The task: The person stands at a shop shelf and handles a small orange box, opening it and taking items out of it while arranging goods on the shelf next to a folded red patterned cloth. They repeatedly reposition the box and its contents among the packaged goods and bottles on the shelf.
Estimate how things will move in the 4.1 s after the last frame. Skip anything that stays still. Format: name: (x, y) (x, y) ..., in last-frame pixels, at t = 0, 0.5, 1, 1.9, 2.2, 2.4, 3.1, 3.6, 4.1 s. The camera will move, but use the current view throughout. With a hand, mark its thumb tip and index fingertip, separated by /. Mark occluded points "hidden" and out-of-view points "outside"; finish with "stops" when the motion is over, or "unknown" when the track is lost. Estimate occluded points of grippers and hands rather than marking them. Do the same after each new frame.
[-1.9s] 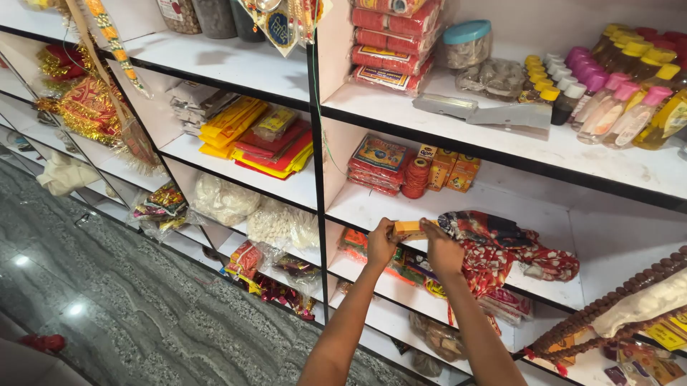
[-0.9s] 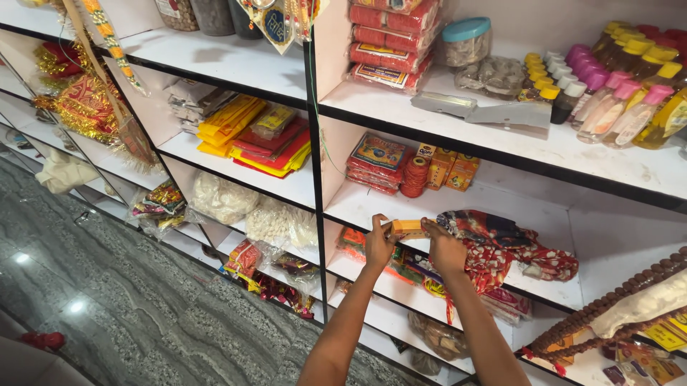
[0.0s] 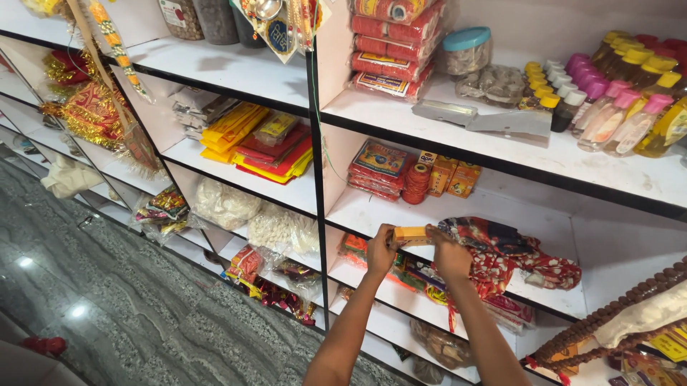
right hand: (438, 240)/(427, 228) (430, 245)/(417, 235) (422, 248)/(406, 233) (421, 247)/(408, 229) (436, 241)/(426, 229) (418, 246)/(406, 228) (435, 248)/(422, 232) (435, 247)/(423, 235) (443, 252)/(439, 236)

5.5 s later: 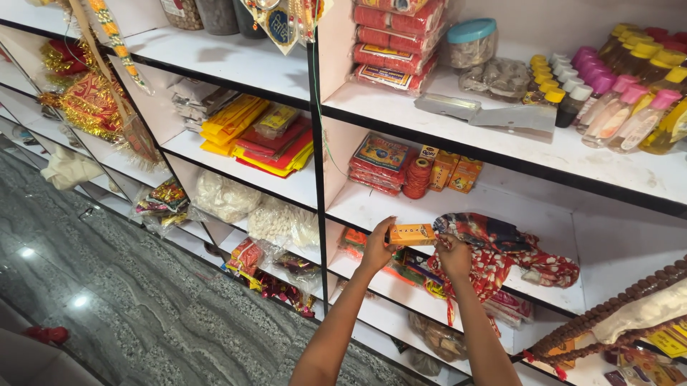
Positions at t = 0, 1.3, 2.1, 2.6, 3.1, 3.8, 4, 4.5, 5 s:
right hand: (435, 241)/(441, 236) (423, 255)/(410, 228) (431, 246)/(421, 227) (435, 254)/(419, 232) (407, 247)/(395, 233) (406, 245)/(394, 234) (408, 247)/(393, 233) (402, 243)/(389, 231) (421, 238)/(412, 226)

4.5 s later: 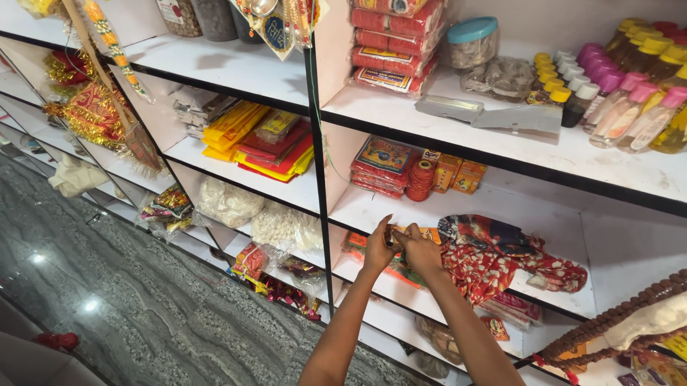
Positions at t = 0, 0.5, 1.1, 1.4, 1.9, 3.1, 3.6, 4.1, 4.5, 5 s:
left hand: (403, 248)/(391, 214) (406, 248)/(390, 217) (404, 248)/(390, 218) (406, 251)/(392, 220) (405, 249)/(392, 220) (403, 237)/(394, 217) (404, 241)/(397, 213) (403, 247)/(398, 219) (399, 240)/(397, 224) (405, 241)/(399, 225)
right hand: (406, 245)/(393, 233) (425, 240)/(417, 227) (409, 252)/(403, 233) (439, 255)/(432, 234) (433, 251)/(428, 233) (441, 252)/(438, 233) (438, 240)/(444, 233) (437, 242)/(443, 241) (435, 244)/(441, 241) (441, 223)/(438, 218)

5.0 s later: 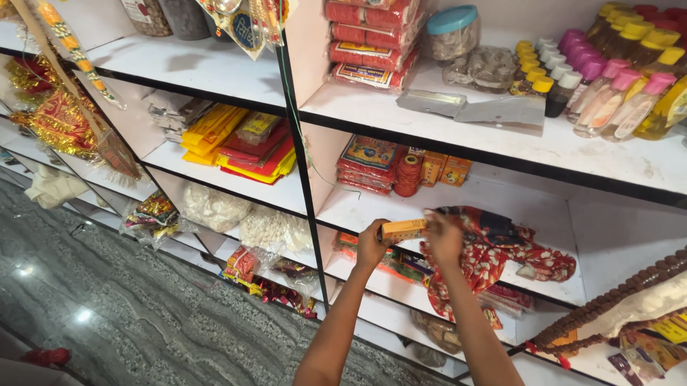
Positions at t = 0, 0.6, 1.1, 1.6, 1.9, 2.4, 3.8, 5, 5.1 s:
small orange box: (405, 229) (403, 230) (400, 233) (407, 232) (404, 233) (403, 233) (419, 213) (412, 209) (408, 213)
left hand: (395, 238)/(388, 223) (397, 240)/(388, 223) (395, 242)/(387, 225) (393, 237)/(389, 225) (395, 243)/(389, 226) (396, 242)/(390, 225) (418, 220)/(411, 198) (414, 220)/(408, 200) (413, 216)/(408, 201)
right hand: (430, 217)/(427, 213) (425, 242)/(416, 219) (425, 246)/(411, 223) (398, 252)/(392, 223) (428, 244)/(420, 220) (424, 240)/(412, 219) (437, 210)/(436, 200) (421, 222)/(418, 198) (418, 224)/(414, 202)

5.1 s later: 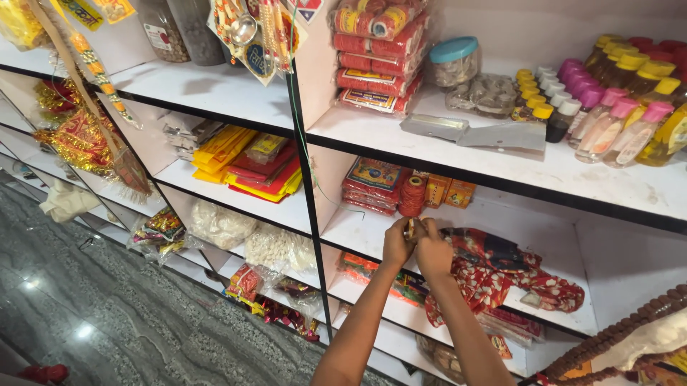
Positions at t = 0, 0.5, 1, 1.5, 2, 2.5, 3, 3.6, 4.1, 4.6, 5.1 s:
small orange box: (412, 229) (419, 226) (413, 231) (402, 232) (396, 232) (401, 228) (399, 232) stops
left hand: (417, 233)/(412, 217) (419, 235)/(412, 215) (410, 245)/(404, 229) (408, 248)/(401, 228) (407, 247)/(399, 230) (403, 243)/(396, 224) (406, 238)/(398, 224) (403, 242)/(397, 225) (405, 240)/(400, 225) (400, 239)/(391, 222) (397, 238)/(372, 215)
right hand: (422, 241)/(418, 218) (433, 251)/(429, 244) (433, 247)/(435, 238) (418, 227)/(416, 218) (412, 232)/(408, 221) (415, 244)/(422, 229) (420, 241)/(416, 231) (404, 223)/(402, 217) (414, 230)/(413, 224) (419, 247)/(416, 241) (420, 246)/(419, 242)

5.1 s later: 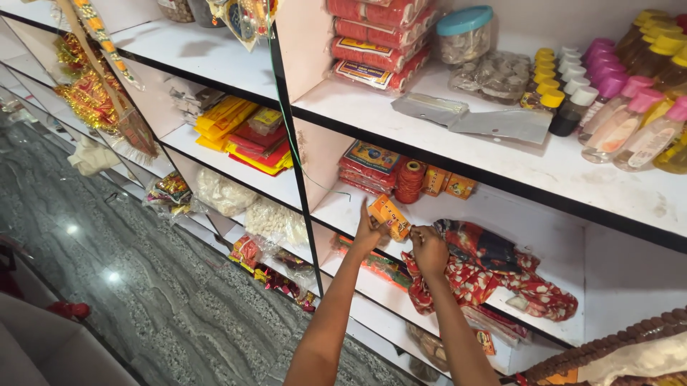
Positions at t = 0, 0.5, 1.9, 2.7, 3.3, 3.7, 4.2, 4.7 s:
red floral patterned cloth: (480, 269) (480, 270) (462, 263) (475, 260) (479, 263) stops
left hand: (391, 223)/(367, 197) (390, 222)/(377, 195) (403, 251)/(384, 202) (401, 253)/(380, 197) stops
right hand: (412, 234)/(412, 230) (410, 237)/(406, 231) (393, 217)/(389, 209) (403, 234)/(396, 223) (407, 236)/(403, 229) (404, 222)/(399, 217) (401, 217)/(393, 209) (410, 238)/(398, 229)

